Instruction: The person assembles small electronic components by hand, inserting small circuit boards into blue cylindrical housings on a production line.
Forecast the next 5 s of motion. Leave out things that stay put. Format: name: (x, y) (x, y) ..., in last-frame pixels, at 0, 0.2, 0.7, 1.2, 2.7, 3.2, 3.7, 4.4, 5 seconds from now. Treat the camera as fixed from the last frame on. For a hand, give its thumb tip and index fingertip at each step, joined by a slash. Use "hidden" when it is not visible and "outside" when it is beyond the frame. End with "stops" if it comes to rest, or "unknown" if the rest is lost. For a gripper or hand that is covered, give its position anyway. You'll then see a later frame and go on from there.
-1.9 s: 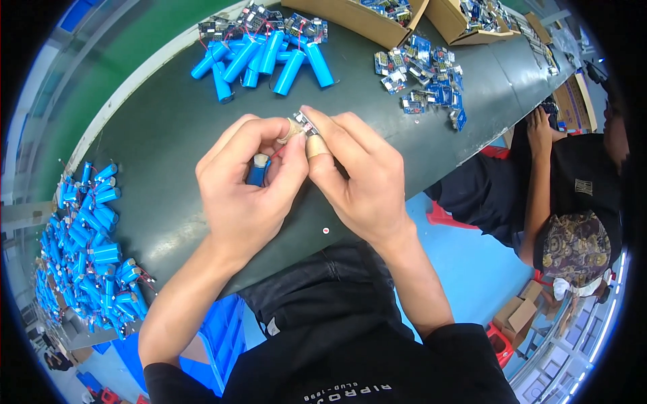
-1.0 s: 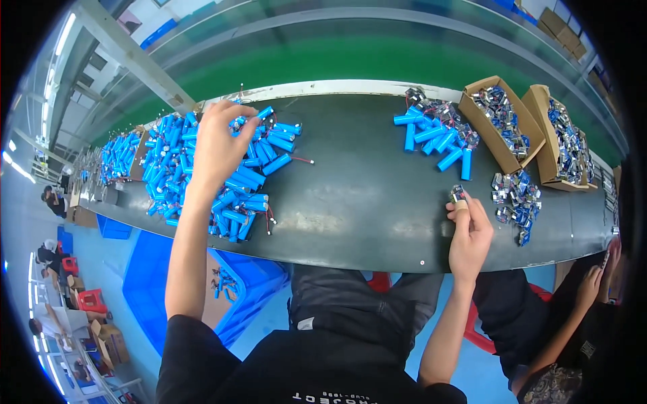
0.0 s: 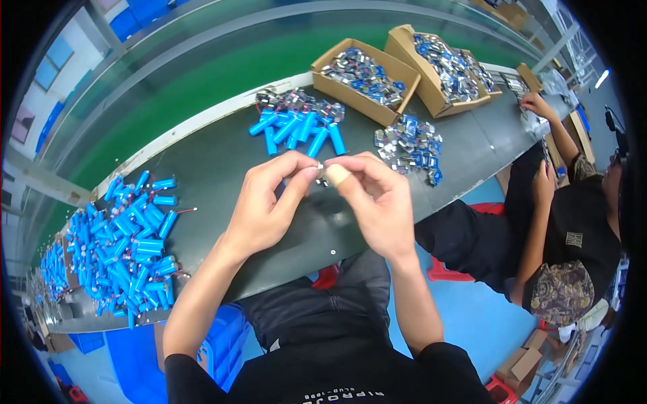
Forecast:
small circuit board: (322, 178) (321, 176) (317, 171) (319, 173) (314, 173) (316, 176) (316, 175) (313, 175) (309, 176)
blue cylindrical battery with wire lead: hidden hidden hidden (274, 189) (281, 197) stops
left hand: (308, 174)/(312, 175) (311, 185)/(314, 180) (309, 188)/(310, 180) (303, 181)/(299, 172) (311, 184)/(309, 179) (310, 186)/(306, 179) stops
right hand: (335, 175)/(327, 167) (328, 181)/(324, 174) (328, 181)/(325, 175) (327, 183)/(327, 163) (319, 189)/(313, 165) (324, 188)/(316, 167) (323, 189)/(315, 167) (318, 190)/(311, 168) (319, 195)/(309, 169)

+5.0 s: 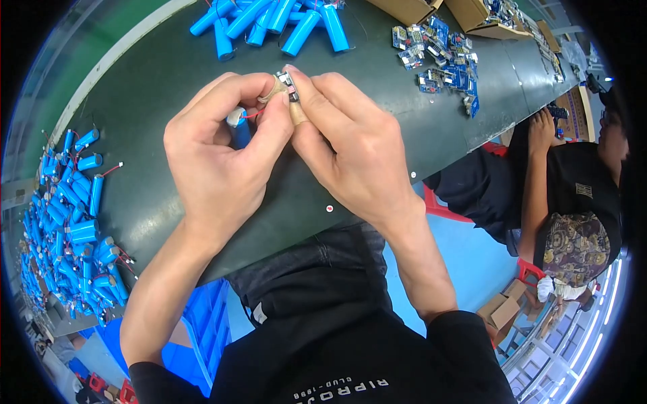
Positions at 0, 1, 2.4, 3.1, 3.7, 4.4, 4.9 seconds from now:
small circuit board: (287, 86) (306, 83) (310, 87) (309, 86) (305, 83) (309, 86) (315, 91)
blue cylindrical battery with wire lead: (240, 127) (252, 123) (254, 122) (256, 122) (255, 123) (257, 126) (259, 129)
left hand: (283, 103)/(278, 88) (294, 110)/(284, 91) (297, 109)/(286, 94) (296, 110)/(287, 96) (296, 103)/(287, 92) (303, 106)/(288, 92) (303, 111)/(292, 100)
right hand: (305, 116)/(287, 72) (314, 109)/(307, 62) (319, 108)/(308, 64) (320, 109)/(308, 65) (312, 113)/(302, 70) (318, 110)/(306, 70) (315, 117)/(312, 69)

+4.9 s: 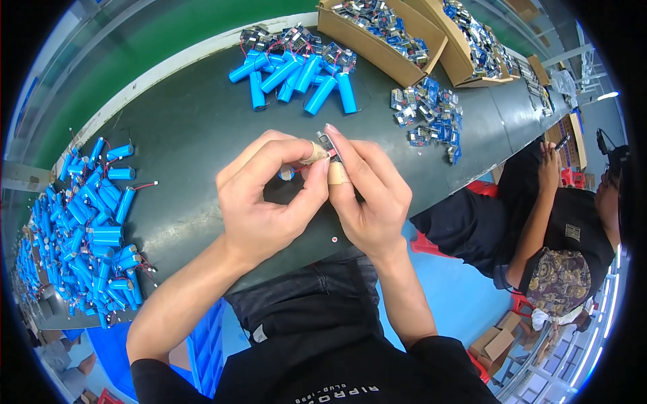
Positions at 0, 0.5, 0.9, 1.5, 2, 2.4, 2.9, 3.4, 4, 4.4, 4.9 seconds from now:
small circuit board: (330, 147) (330, 146) (328, 146) (325, 144) (327, 158) (317, 137) hidden hidden hidden hidden hidden
blue cylindrical battery with wire lead: (287, 174) (287, 173) (287, 173) (285, 175) (291, 186) (282, 163) hidden hidden hidden hidden hidden
blue cylindrical battery with wire lead: hidden hidden hidden hidden hidden hidden hidden hidden (73, 153) (42, 146) (50, 155)
blue cylindrical battery with wire lead: hidden hidden hidden hidden hidden hidden hidden hidden (80, 138) (82, 101) (116, 85)
right hand: (327, 167)/(329, 131) (327, 166)/(330, 130) (326, 167)/(329, 131) (328, 165)/(324, 132) (331, 180)/(330, 140) (336, 155)/(328, 113) (369, 102)/(368, 84) (359, 135)/(345, 118) (352, 132)/(343, 120) (350, 134)/(342, 122) (347, 136)/(338, 124)

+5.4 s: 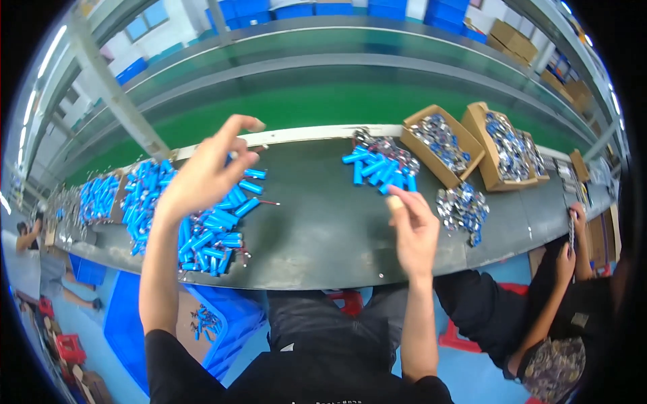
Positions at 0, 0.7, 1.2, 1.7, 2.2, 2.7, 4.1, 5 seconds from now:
blue cylindrical battery with wire lead: (231, 159) (353, 218) (351, 235) (348, 226) (351, 228) (355, 233) (344, 224) (345, 225)
small circuit board: hidden hidden hidden (464, 201) (425, 213) hidden (384, 221) (379, 217)
left hand: (253, 157)/(255, 128) (372, 227)/(372, 222) (371, 236)/(370, 230) (369, 228)/(368, 224) (372, 230)/(371, 223) (374, 237)/(374, 229) (370, 225)/(368, 219) (372, 223)/(370, 221)
right hand: (394, 203)/(391, 189) (384, 227)/(384, 214) (395, 237)/(397, 222) (465, 204)/(468, 197) (422, 223)/(420, 220) (407, 227)/(402, 223) (374, 231)/(377, 207) (372, 234)/(379, 203)

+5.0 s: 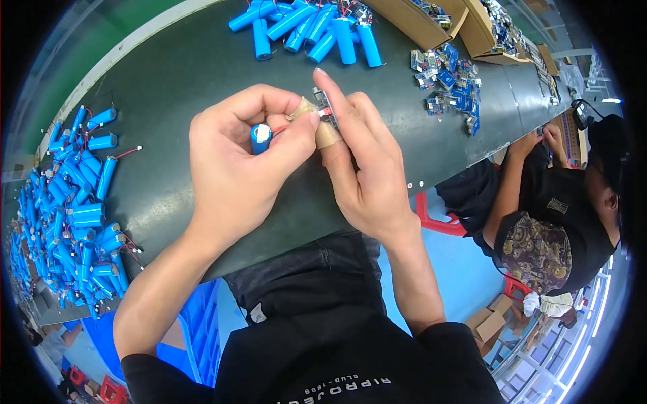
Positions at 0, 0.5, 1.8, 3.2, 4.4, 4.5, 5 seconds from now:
blue cylindrical battery with wire lead: (261, 138) (257, 139) (258, 144) (254, 149) (279, 156) stops
small circuit board: (325, 106) (319, 108) (323, 104) (308, 108) (335, 120) stops
left hand: (314, 120)/(309, 118) (308, 120)/(303, 115) (311, 123)/(304, 114) (301, 125)/(301, 110) (324, 141)/(313, 121) unknown
right hand: (318, 139)/(319, 79) (319, 131)/(311, 86) (330, 132)/(319, 85) (316, 137)/(311, 91) (336, 139)/(339, 87) stops

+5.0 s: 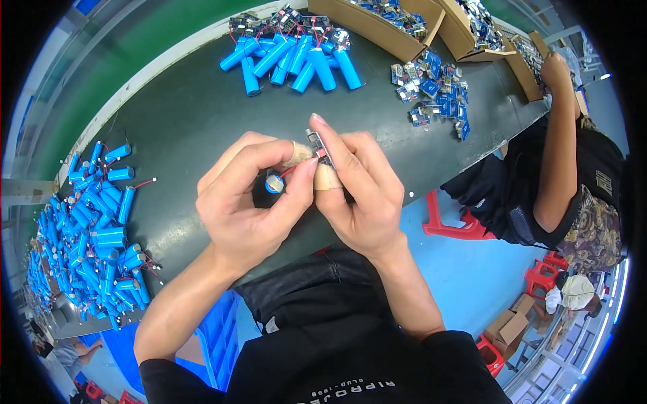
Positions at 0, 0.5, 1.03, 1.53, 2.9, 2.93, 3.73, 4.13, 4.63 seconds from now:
blue cylindrical battery with wire lead: (276, 183) (277, 185) (283, 140) (299, 120) stops
small circuit board: (318, 147) (317, 147) (307, 110) (272, 87) stops
blue cylindrical battery with wire lead: hidden hidden hidden hidden (126, 261) (154, 265) hidden hidden hidden
right hand: (320, 167)/(313, 120) (318, 166)/(311, 120) (323, 125)/(307, 86) (361, 90)/(362, 68) (370, 119)/(352, 104) (364, 128)/(342, 109) (336, 136)/(330, 140) (446, 58)/(444, 46) (354, 103)/(361, 97)

